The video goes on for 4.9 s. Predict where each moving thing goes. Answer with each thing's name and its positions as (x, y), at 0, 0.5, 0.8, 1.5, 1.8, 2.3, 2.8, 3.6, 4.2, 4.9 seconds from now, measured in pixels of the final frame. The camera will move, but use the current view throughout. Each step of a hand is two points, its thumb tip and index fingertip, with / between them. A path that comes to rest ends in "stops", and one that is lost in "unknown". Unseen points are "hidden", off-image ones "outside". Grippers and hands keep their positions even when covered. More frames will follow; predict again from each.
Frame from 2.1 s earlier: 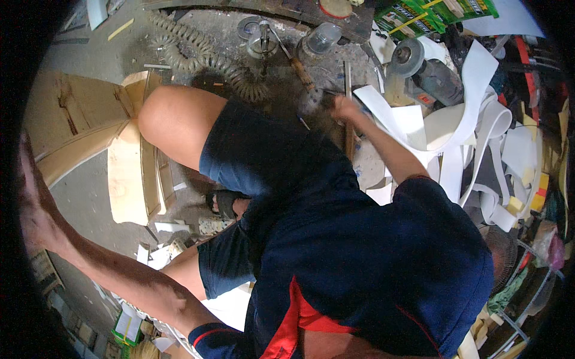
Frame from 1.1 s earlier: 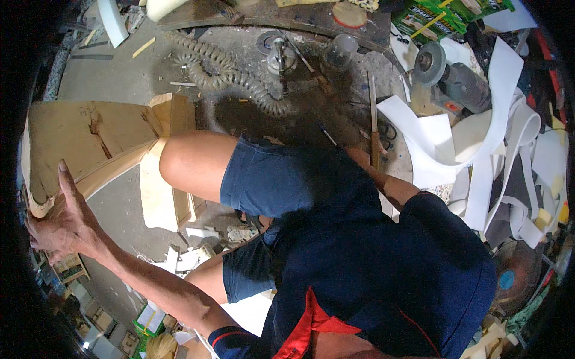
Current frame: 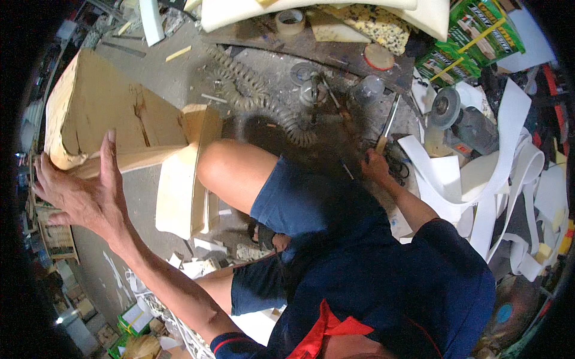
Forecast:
tall plywood block with white foam backing: (108, 117) (97, 125) (92, 129) (77, 142) (76, 146) (72, 146) (82, 158) (70, 153) (67, 131) (111, 138)
right hand: (361, 159)/(368, 151) (334, 197)/(337, 189) (347, 198)/(353, 191) (328, 111)/(331, 108) (311, 91)/(312, 88) (283, 97)/(284, 80) (96, 81)/(99, 58) (51, 105)/(68, 85) (78, 90)/(82, 83) (141, 29)/(155, 33)

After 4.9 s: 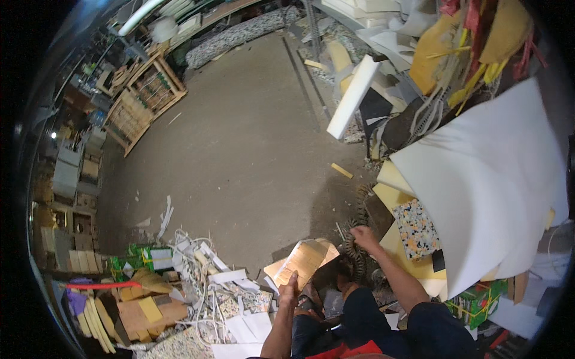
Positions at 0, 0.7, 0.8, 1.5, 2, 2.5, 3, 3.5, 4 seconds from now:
tall plywood block with white foam backing: (303, 262) (309, 229) (308, 219) (260, 158) (232, 172) (239, 204) (243, 247) (258, 265) (266, 271)
claw hammer with dark wooden handle: hidden hidden hidden (382, 70) (368, 100) (341, 184) (371, 293) (364, 299) (340, 321)
left hand: (294, 274)/(293, 273) (302, 240)/(299, 247) (297, 229)/(296, 232) (244, 165)/(245, 169) (222, 176)/(225, 179) (226, 213)/(229, 214) (230, 259)/(235, 257) (248, 271)/(253, 268) (261, 278)/(263, 276)
right hand: (351, 232)/(353, 232) (370, 243)/(370, 248) (368, 226)/(368, 233) (383, 63)/(384, 70) (366, 110)/(366, 115) (331, 200)/(337, 202) (368, 298)/(373, 295) (358, 303)/(366, 298) (335, 320)/(341, 315)

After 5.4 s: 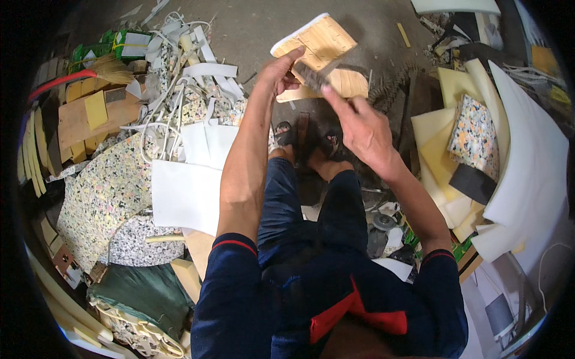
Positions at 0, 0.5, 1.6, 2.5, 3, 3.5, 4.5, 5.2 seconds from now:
tall plywood block with white foam backing: (316, 47) (314, 48) (317, 81) (328, 97) (324, 85) (323, 86) (327, 97) (327, 97)
claw hammer with dark wooden handle: (325, 88) (336, 72) (371, 111) (374, 132) (398, 137) (383, 131) stops
left hand: (303, 49)/(301, 62) (307, 47)/(303, 63) (289, 68)/(285, 75) (307, 84)/(297, 89) (296, 75)/(290, 80) (293, 77)/(290, 77) (306, 89)/(294, 89) (307, 87)/(295, 87)
right hand: (345, 116)/(327, 88) (347, 90)/(340, 59) (371, 122)/(375, 108) (377, 149)/(377, 139) (383, 142)/(399, 131) (379, 140)/(383, 136) (382, 145)/(376, 139) (377, 140)/(386, 133)

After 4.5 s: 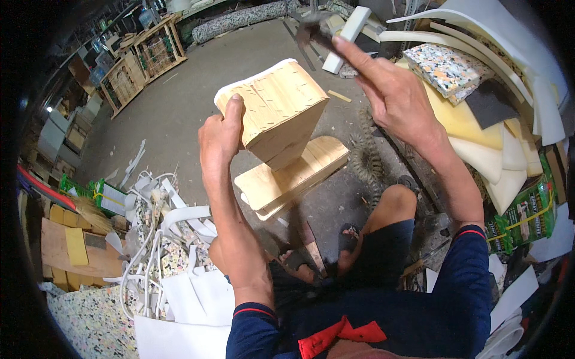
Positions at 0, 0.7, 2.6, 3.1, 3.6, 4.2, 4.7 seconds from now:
claw hammer with dark wooden handle: (334, 45) (346, 70) (269, 105) (287, 72) (298, 93) (297, 87) (297, 73)
left hand: (236, 96)/(237, 132) (238, 96)/(238, 130) (218, 108)/(235, 127) (219, 104)/(236, 123) (218, 98)/(231, 122) (228, 131)/(235, 101) (233, 119)/(235, 84)
right hand: (367, 85)/(338, 50) (362, 95)/(349, 58) (305, 120)/(282, 86) (314, 100)/(294, 63) (325, 121)/(307, 88) (325, 113)/(306, 84) (335, 95)/(302, 69)

